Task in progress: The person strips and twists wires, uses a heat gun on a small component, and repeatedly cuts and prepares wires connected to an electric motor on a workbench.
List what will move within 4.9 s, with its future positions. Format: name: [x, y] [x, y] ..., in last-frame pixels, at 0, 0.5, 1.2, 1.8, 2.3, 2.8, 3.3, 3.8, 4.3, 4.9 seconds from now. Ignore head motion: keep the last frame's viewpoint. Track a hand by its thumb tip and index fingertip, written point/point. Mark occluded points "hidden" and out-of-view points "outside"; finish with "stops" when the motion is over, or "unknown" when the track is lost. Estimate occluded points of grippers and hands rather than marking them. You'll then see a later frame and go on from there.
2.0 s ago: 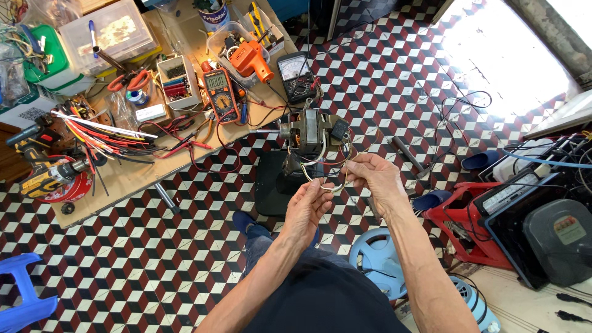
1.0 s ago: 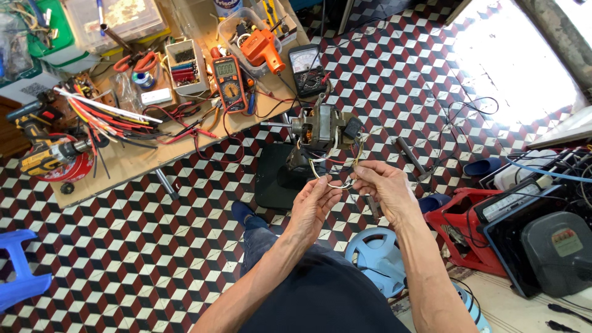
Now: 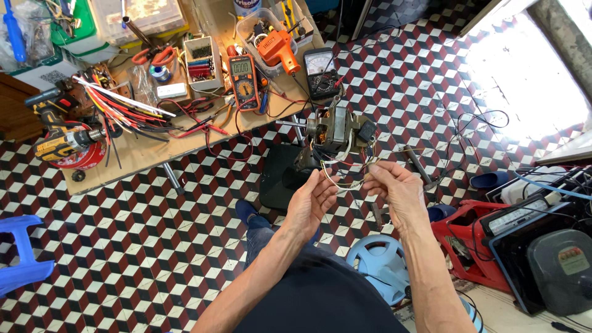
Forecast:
bunch of motor lead wires: [346, 175] [349, 171] [351, 169] [350, 169] [345, 159] [295, 153] [277, 181] [281, 162] [319, 175] hidden
left hand: [314, 173]/[329, 172] [323, 175]/[329, 170] [326, 176]/[330, 173] [326, 174]/[328, 171] [338, 176]/[338, 166] [289, 175]/[290, 161] [271, 186]/[267, 178] [273, 175]/[274, 171] [293, 181]/[301, 179] [288, 187]/[296, 183]
right hand: [375, 168]/[372, 166] [379, 159]/[376, 159] [376, 159]/[373, 160] [375, 158]/[374, 159] [348, 166]/[346, 165] [298, 174]/[300, 172] [287, 187]/[286, 179] [282, 180]/[281, 171] [187, 125]/[193, 120] [183, 96]/[192, 94]

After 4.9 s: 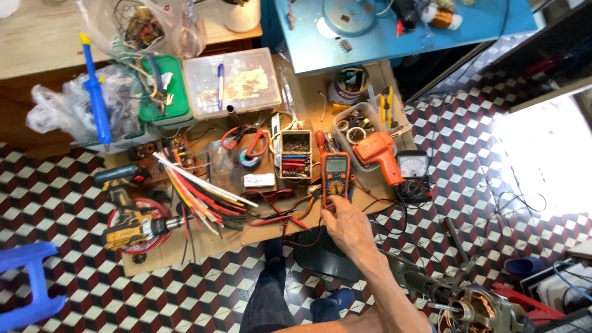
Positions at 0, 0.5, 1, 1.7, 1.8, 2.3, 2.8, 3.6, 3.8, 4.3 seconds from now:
red-handled scissors: [246, 136] [246, 136] [289, 131] outside outside outside outside outside outside outside
right hand: [326, 209]/[331, 203] [278, 155]/[278, 158] [301, 152]/[296, 154] outside outside outside outside outside outside outside

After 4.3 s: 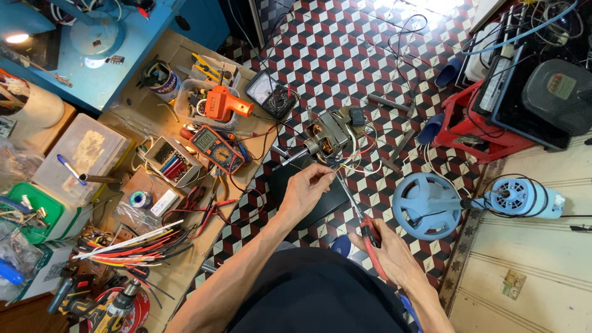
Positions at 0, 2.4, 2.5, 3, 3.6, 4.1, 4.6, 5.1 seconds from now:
red-handled scissors: [364, 222] [181, 253] [196, 254] [311, 241] [380, 161] [376, 150] [376, 152] [382, 152]
bunch of motor lead wires: [356, 155] hidden hidden [307, 138] [307, 138] [323, 125] [320, 118] [316, 102]
left hand: [332, 176]/[332, 174] outside [59, 210]/[59, 198] [254, 181]/[258, 171] [301, 157]/[300, 143] [331, 133]/[324, 126] [330, 139]/[326, 129] [334, 112]/[325, 102]
right hand: [350, 233]/[367, 236] [190, 253]/[198, 235] [195, 262]/[205, 242] [299, 254]/[311, 245] [361, 172]/[363, 172] [358, 168]/[365, 167] [364, 174]/[370, 169] [366, 173]/[374, 171]

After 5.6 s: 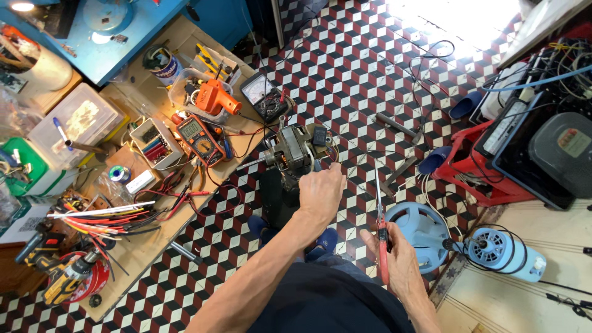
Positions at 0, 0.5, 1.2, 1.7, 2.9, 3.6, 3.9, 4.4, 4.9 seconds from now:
red-handled scissors: [381, 222] [380, 217] [375, 216] [357, 219] [359, 216] [361, 215] [360, 214] [360, 214] [360, 222]
bunch of motor lead wires: [331, 157] [323, 157] [325, 168] [322, 176] stops
left hand: [345, 176]/[337, 175] [339, 178]/[329, 167] [340, 185]/[336, 182] [328, 198]/[331, 192] [335, 199]/[335, 193] [335, 200]/[335, 196] [334, 200]/[335, 195] [335, 200]/[336, 197] [335, 199]/[336, 201]
right hand: [362, 233]/[371, 233] [362, 232]/[373, 233] [360, 232]/[374, 231] [354, 241]/[369, 220] [358, 244]/[371, 217] [355, 242]/[374, 217] [353, 237]/[373, 218] [352, 239]/[376, 225] [347, 241]/[370, 234]

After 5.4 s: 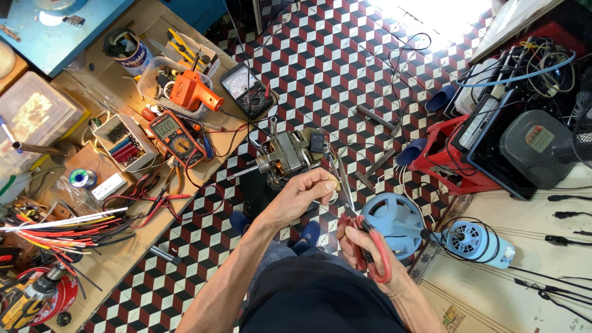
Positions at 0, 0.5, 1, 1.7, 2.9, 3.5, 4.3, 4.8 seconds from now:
red-handled scissors: [353, 216] [364, 219] [362, 219] [363, 229] [410, 207] [163, 252] [103, 192] [47, 203]
bunch of motor lead wires: [331, 174] [332, 172] [330, 166] [334, 171] hidden [287, 211] [287, 211] [282, 171]
left hand: [332, 186]/[338, 193] [334, 183]/[339, 182] [335, 186]/[337, 185] [335, 184]/[341, 193] [325, 190]/[332, 186] [73, 272]/[119, 246] [81, 184]/[84, 181] [209, 206]/[210, 200]
right hand: [353, 227]/[342, 238] [347, 234]/[363, 226] [348, 237]/[374, 230] [346, 243]/[350, 242] [383, 243]/[377, 215] [114, 301]/[137, 285] [227, 260]/[240, 251] [320, 174]/[318, 173]

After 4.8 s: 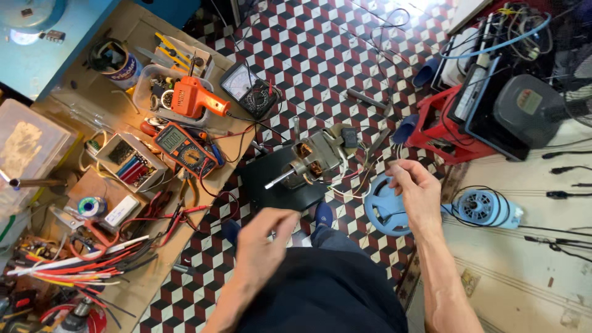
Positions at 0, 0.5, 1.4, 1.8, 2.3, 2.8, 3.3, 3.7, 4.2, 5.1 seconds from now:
red-handled scissors: [81, 226] [81, 226] [81, 226] [81, 226] [81, 226] [81, 226] [90, 232] [82, 228] [131, 266] [114, 294]
bunch of motor lead wires: [359, 171] [375, 167] [372, 171] [369, 232] hidden hidden hidden hidden hidden hidden
red heat-shrink tube: hidden hidden hidden hidden outside outside [39, 317] [17, 324] outside outside
left hand: [293, 221]/[292, 215] [372, 184]/[366, 173] [381, 194]/[377, 186] [359, 240]/[354, 235] [112, 264]/[120, 255] [48, 320]/[74, 316] [85, 309]/[97, 299] [68, 310]/[79, 303] [55, 331]/[65, 320] outside
right hand: [395, 167]/[390, 166] [380, 167]/[372, 169] [396, 166]/[389, 167] [374, 153]/[374, 156] [162, 263]/[150, 240] [100, 231]/[101, 222] [65, 263]/[75, 243] [45, 264]/[48, 255] [87, 299]/[114, 279] [64, 330]/[95, 304]

